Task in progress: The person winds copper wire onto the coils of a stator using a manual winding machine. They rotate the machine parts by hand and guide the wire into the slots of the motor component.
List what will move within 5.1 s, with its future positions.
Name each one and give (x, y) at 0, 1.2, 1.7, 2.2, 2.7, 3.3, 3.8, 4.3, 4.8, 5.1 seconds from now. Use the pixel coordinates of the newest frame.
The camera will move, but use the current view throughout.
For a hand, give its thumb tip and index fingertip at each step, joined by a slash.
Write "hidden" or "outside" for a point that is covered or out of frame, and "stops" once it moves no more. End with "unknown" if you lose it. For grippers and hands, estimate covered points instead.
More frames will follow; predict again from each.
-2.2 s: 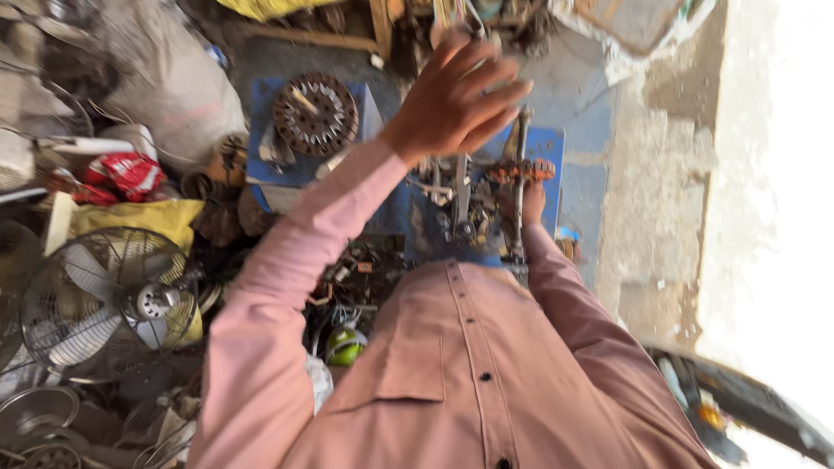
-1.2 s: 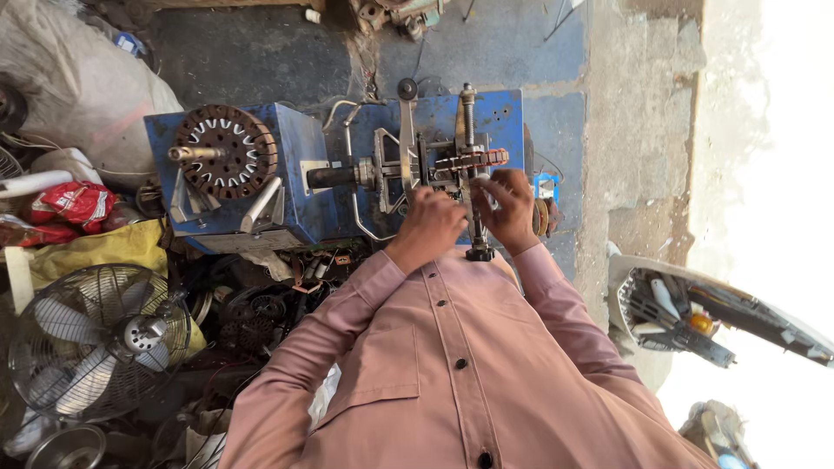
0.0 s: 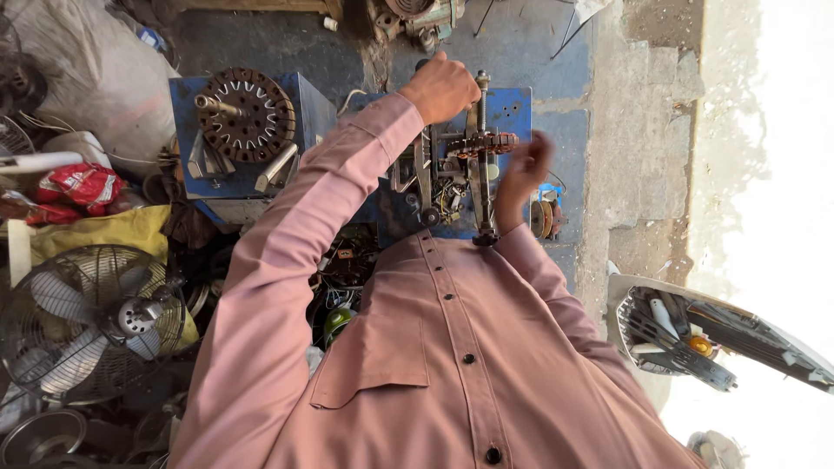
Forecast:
copper-wound stator on a steel shaft: (483, 143) (466, 141) (452, 141) (458, 149) (458, 146) (464, 146) (460, 141) (457, 135) stops
left hand: (466, 109)/(463, 105) (467, 88)/(458, 92) (469, 88)/(460, 90) (474, 83)/(475, 69) (117, 190)/(124, 171) (168, 236)/(158, 247) (354, 220)/(372, 207) (365, 238)/(370, 238) (365, 223)/(369, 222) (361, 226)/(366, 229)
right hand: (521, 146)/(528, 136) (480, 142)/(476, 129) (458, 139)/(451, 137) (479, 118)/(464, 116) (476, 94)/(468, 96) (481, 99)/(472, 108) (473, 94)/(464, 104) stops

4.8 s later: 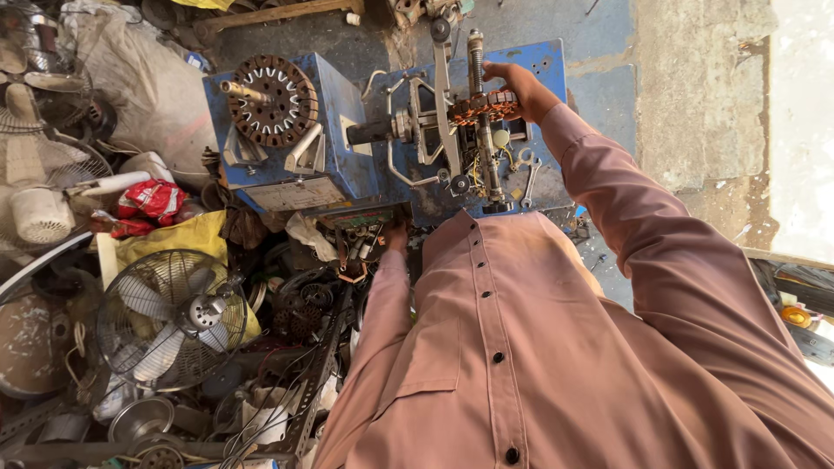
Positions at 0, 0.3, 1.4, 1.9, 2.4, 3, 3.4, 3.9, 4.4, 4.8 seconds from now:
left hand: (404, 210)/(408, 209) (400, 214)/(405, 216) (230, 170)/(235, 156) (237, 172)/(239, 163) (241, 173)/(243, 167) (235, 175)/(239, 162) stops
right hand: (487, 65)/(483, 80) (489, 63)/(484, 79) (475, 85)/(480, 74) stops

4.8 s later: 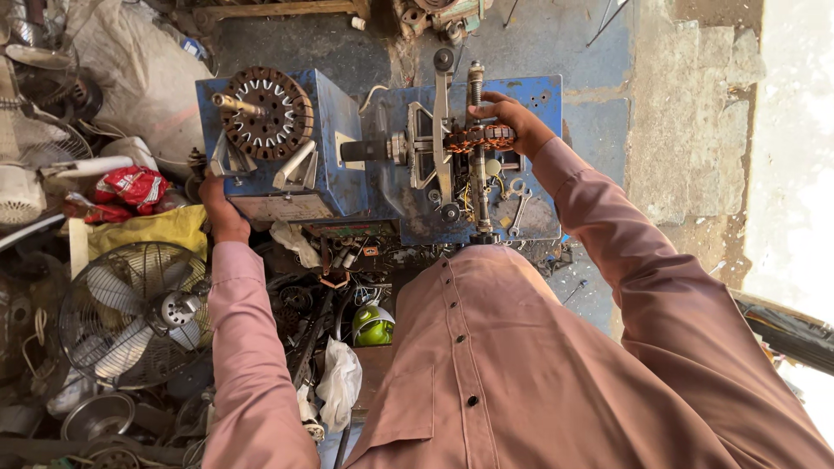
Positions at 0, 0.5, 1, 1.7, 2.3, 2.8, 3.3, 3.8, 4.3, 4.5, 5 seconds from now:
left hand: (215, 177)/(223, 165) (214, 175)/(223, 166) (213, 173)/(219, 166) (211, 174)/(223, 164) (215, 178)/(223, 176) (214, 177)/(220, 176) (215, 175)/(219, 173) (215, 174)/(220, 164) (217, 169)/(226, 186) stops

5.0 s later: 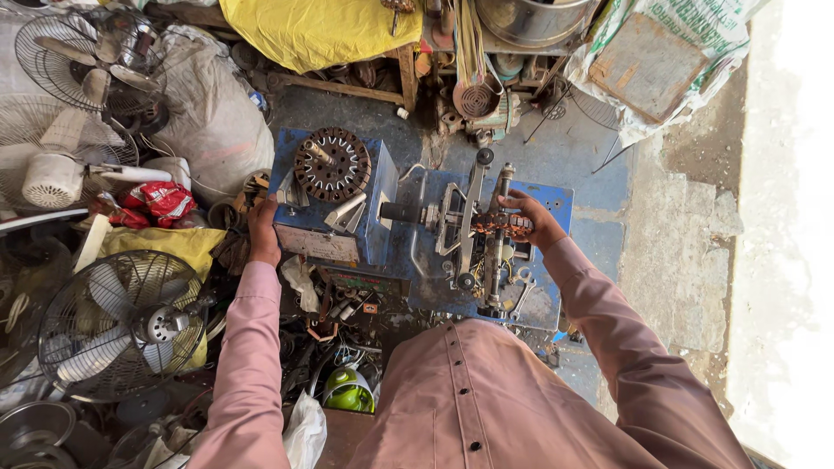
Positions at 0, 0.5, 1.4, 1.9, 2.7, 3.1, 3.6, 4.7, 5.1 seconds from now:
left hand: (272, 197)/(276, 212) (270, 198)/(272, 213) (268, 195)/(270, 208) (267, 201)/(272, 203) (268, 203)/(270, 215) (268, 203)/(272, 201) (268, 204)/(272, 206) (262, 202)/(265, 197) (264, 202)/(274, 197)

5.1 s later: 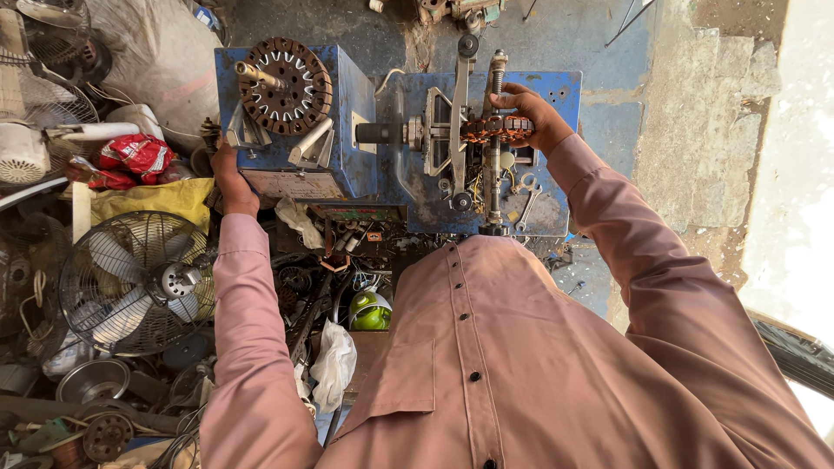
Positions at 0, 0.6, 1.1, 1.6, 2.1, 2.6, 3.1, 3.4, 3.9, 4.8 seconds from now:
copper-wound stator on a steel shaft: (496, 129) (497, 130) (497, 130) (499, 129) (506, 132) (522, 141) (523, 126) (509, 119) (523, 127) (520, 127)
left hand: (227, 144)/(239, 136) (227, 143)/(238, 137) (227, 145)/(236, 140) (229, 145)/(234, 139) (238, 180)/(229, 174) (527, 109)/(532, 88) (509, 110)/(500, 110) (519, 106)/(511, 100) (500, 153)/(506, 126) (498, 99)/(488, 98)
right hand: (492, 96)/(502, 85) (493, 96)/(501, 86) (493, 95)/(504, 86) (494, 93)/(500, 83) (512, 140)/(536, 114) (523, 145)/(563, 116) (520, 133)/(547, 109) (514, 129)/(519, 106) (529, 116)/(524, 121) (506, 163)/(509, 141)

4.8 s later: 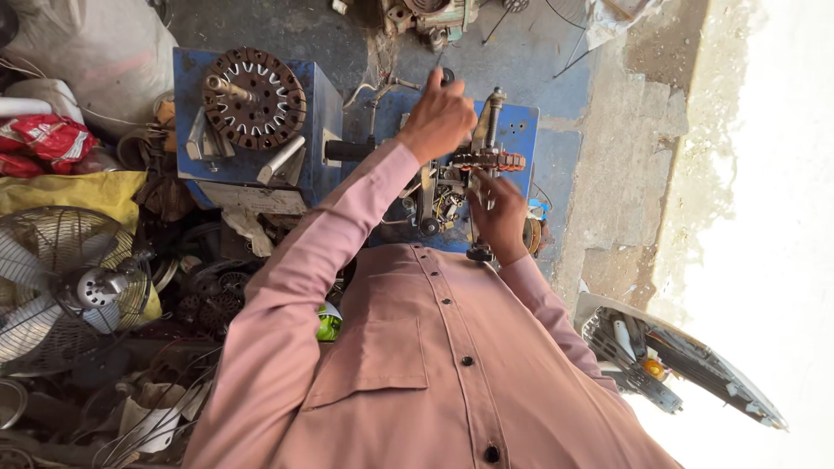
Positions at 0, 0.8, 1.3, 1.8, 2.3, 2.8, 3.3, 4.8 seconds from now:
copper-wound stator on a steel shaft: (489, 162) (494, 154) (472, 157) (466, 153) (481, 158) (479, 163) (474, 157) (475, 150)
left hand: (468, 131)/(458, 129) (466, 96)/(460, 112) (463, 103)/(459, 110) (465, 100)/(462, 107) (159, 100)/(118, 84) (157, 139)/(175, 135) (300, 232)/(283, 218) (175, 137)/(186, 122)
right hand: (472, 195)/(477, 173) (492, 161)/(507, 156) (490, 154)/(476, 147) (475, 152)/(464, 144) (529, 109)/(509, 123) (502, 113)/(488, 127) (497, 112)/(485, 121) (489, 109)/(479, 115)

